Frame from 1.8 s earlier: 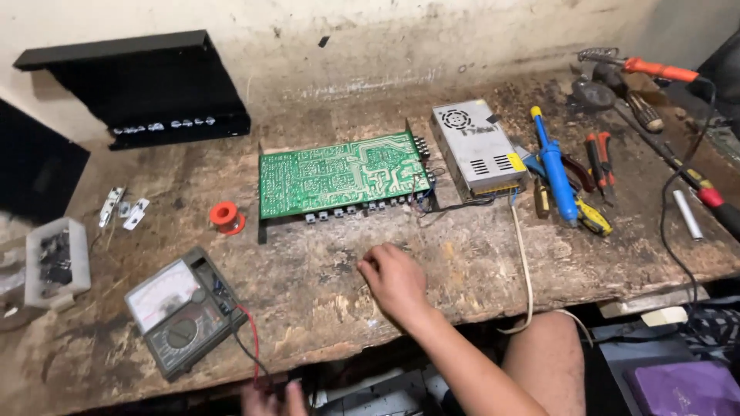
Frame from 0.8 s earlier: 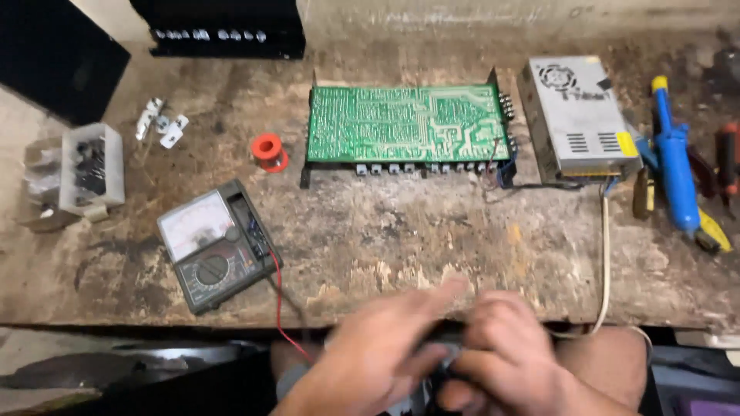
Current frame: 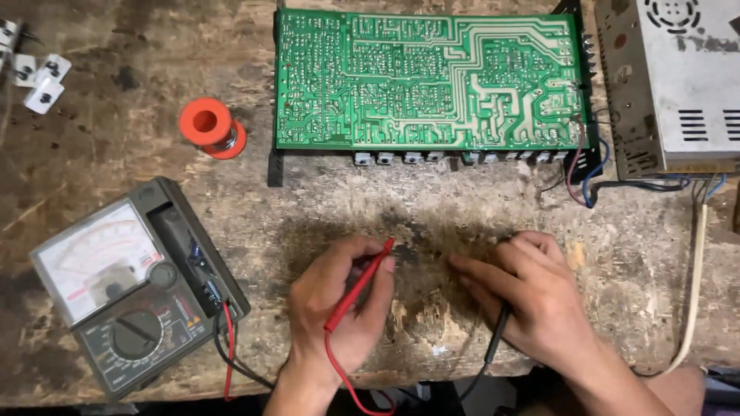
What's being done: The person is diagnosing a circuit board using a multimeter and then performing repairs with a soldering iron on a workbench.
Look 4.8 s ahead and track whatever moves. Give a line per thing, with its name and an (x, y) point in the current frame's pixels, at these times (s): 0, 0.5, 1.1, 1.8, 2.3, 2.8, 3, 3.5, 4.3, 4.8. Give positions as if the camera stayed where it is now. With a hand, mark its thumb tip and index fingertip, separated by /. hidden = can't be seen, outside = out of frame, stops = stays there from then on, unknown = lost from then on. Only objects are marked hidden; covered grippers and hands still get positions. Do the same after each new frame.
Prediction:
red multimeter probe: (358, 288) (356, 289) (358, 290) (375, 310) (418, 295) (427, 293) (430, 295) (430, 296) (423, 289) (430, 298)
black multimeter probe: (498, 329) (479, 330) (474, 332) (489, 315) (526, 337) (505, 332) (505, 335) (525, 330) (570, 334) (521, 332)
tiny black electronic component: (438, 255) (438, 255) (437, 254) (460, 232) (460, 232) (454, 239) (461, 243) (482, 259) (482, 259) (465, 251)
left hand: (391, 266)/(376, 251) (378, 264)/(368, 254) (379, 264)/(369, 254) (404, 294)/(393, 282) (440, 294)/(433, 280) (452, 296)/(444, 278) (455, 297)/(447, 279) (455, 302)/(450, 279) (442, 293)/(438, 276) (450, 304)/(446, 287)
right hand: (463, 281)/(454, 258) (445, 282)/(433, 262) (440, 280)/(429, 260) (461, 270)/(461, 249) (506, 284)/(494, 269) (494, 278)/(474, 261) (495, 278)/(476, 261) (507, 276)/(493, 253) (536, 296)/(515, 275) (489, 296)/(477, 275)

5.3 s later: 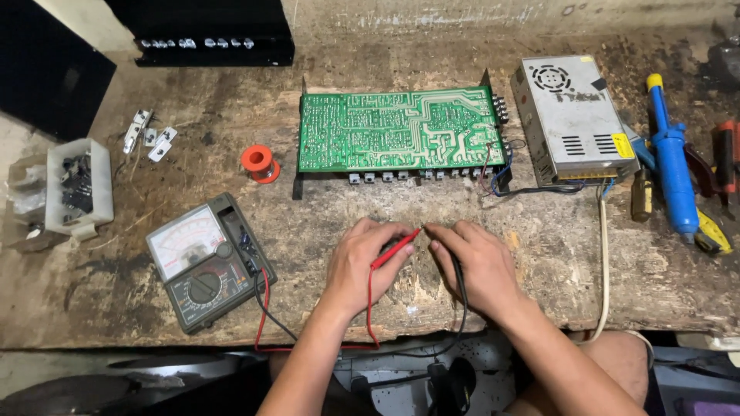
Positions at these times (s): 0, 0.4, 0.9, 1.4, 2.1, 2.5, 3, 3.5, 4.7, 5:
red multimeter probe: (394, 248) (385, 243) (378, 243) (383, 235) (390, 239) stops
black multimeter probe: (458, 270) (458, 263) (465, 250) (457, 246) (449, 239) stops
left hand: (406, 253)/(406, 240) (400, 246)/(398, 234) (398, 248)/(395, 236) (398, 239)/(399, 227) (401, 244)/(402, 229) stops

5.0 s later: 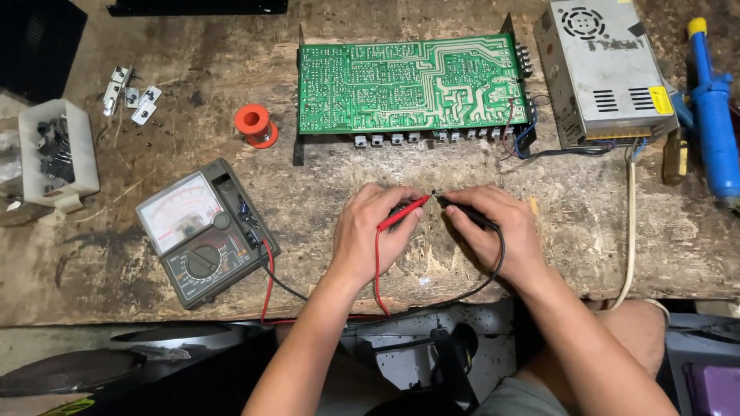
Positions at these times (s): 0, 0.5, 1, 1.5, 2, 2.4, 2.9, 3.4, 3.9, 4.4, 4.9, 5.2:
red multimeter probe: (402, 213) (403, 213) (400, 213) (390, 216) (403, 212) (398, 215) (391, 218) (403, 212) (400, 212) (404, 216) (409, 257) (552, 368)
black multimeter probe: (467, 211) (467, 212) (467, 211) (467, 210) (467, 210) (468, 211) (469, 211) (467, 214) (466, 213) (470, 217) (481, 235) (505, 223)
left hand: (414, 216)/(417, 203) (414, 217)/(418, 204) (412, 217)/(415, 205) (411, 219)/(412, 204) (415, 219)/(418, 204) (415, 219)/(418, 204) (413, 220)/(417, 204) (416, 217)/(419, 205) (416, 216)/(419, 204) (418, 219)/(423, 204) (421, 226)/(422, 212) (439, 243)/(467, 229)
right hand: (450, 209)/(445, 202) (448, 208)/(444, 203) (449, 206)/(445, 201) (445, 208)/(441, 202) (450, 207)/(445, 201) (447, 206)/(443, 201) (444, 208)/(440, 202) (449, 210)/(444, 204) (447, 208)/(443, 204) (450, 210)/(443, 207) (465, 240)/(463, 221) (528, 215)/(515, 204)

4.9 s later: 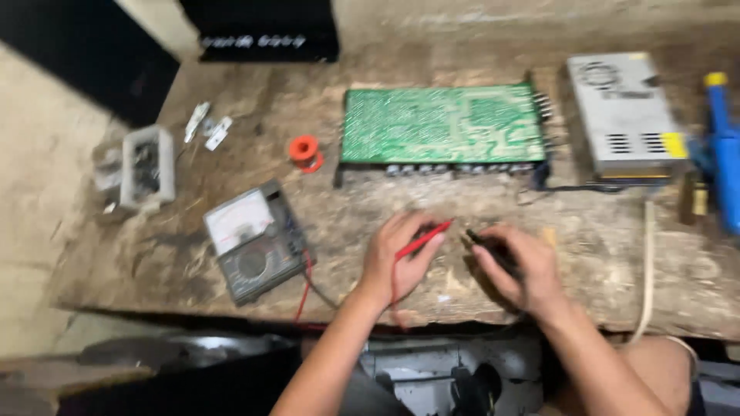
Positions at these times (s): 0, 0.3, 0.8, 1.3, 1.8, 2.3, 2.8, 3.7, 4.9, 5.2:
green circuit board: (442, 125) (442, 125) (442, 125) (442, 125) (442, 125) (442, 125) (440, 128) (440, 135) (429, 139) (427, 140)
red multimeter probe: (423, 239) (527, 323) (527, 323) hidden hidden hidden hidden hidden hidden hidden
black multimeter probe: (495, 253) (516, 244) (501, 250) stops
left hand: (439, 235)/(440, 223) (454, 251)/(479, 241) (467, 222)/(465, 220) (463, 225)/(457, 222) (490, 228)/(488, 226) (433, 180)/(422, 170) (350, 173)/(341, 177) (331, 40)/(307, 90) (322, 61)/(315, 76) (322, 63)/(316, 83)
right hand: (478, 252)/(477, 235) (536, 234)/(524, 223) (528, 234)/(519, 229) (525, 235)/(516, 231) (538, 242)/(532, 225) (526, 239)/(524, 227) (549, 204)/(549, 204) (725, 121)/(715, 121) (512, 116)/(515, 109) (505, 119)/(507, 113)

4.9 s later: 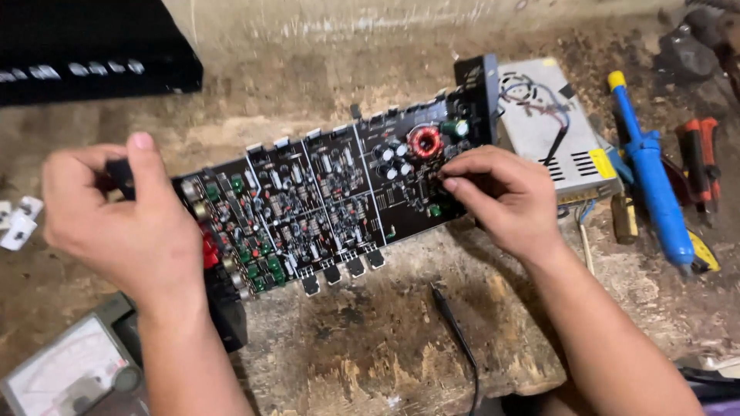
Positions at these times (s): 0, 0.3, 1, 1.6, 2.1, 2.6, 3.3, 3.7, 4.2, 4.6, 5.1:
tiny black electronic component: (442, 177) (430, 180) (416, 173) (416, 173) (414, 172) (411, 172) hidden hidden hidden hidden hidden
left hand: (132, 138)/(125, 168) (136, 140)/(129, 176) (133, 140)/(124, 173) (131, 140)/(129, 181) (131, 140)/(128, 185) (133, 138)/(127, 187) (135, 142)/(132, 180) (134, 143)/(132, 177) (125, 141)/(128, 185) (125, 139)/(131, 183) (126, 143)/(128, 179)
right hand: (444, 185)/(446, 174) (435, 184)/(436, 177) (422, 179)/(425, 177) (422, 177)/(425, 179) (420, 176)/(422, 176) (416, 179)/(415, 171) (419, 177)/(415, 163) (427, 175)/(430, 166) (422, 172)/(427, 163) (421, 175)/(428, 166) (493, 161)/(495, 147)

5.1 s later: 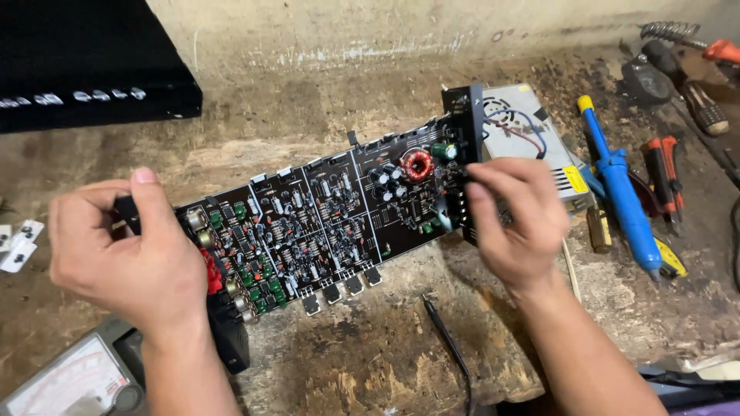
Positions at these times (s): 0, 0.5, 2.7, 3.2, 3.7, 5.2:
green circuit board: (327, 217) (337, 213) (367, 339) stops
orange solder spool: hidden hidden (333, 326) (529, 340) (495, 330) (415, 330)
orange soldering iron: (719, 52) (719, 52) hidden (491, 250) (502, 276) (572, 301)
left hand: (134, 172)/(136, 206) (60, 216)/(83, 265) (350, 317)/(335, 312) (544, 326)/(538, 330) (501, 334)/(500, 313) (410, 325)/(404, 323)
right hand: (473, 184)/(475, 171) (585, 178)/(587, 165) unknown

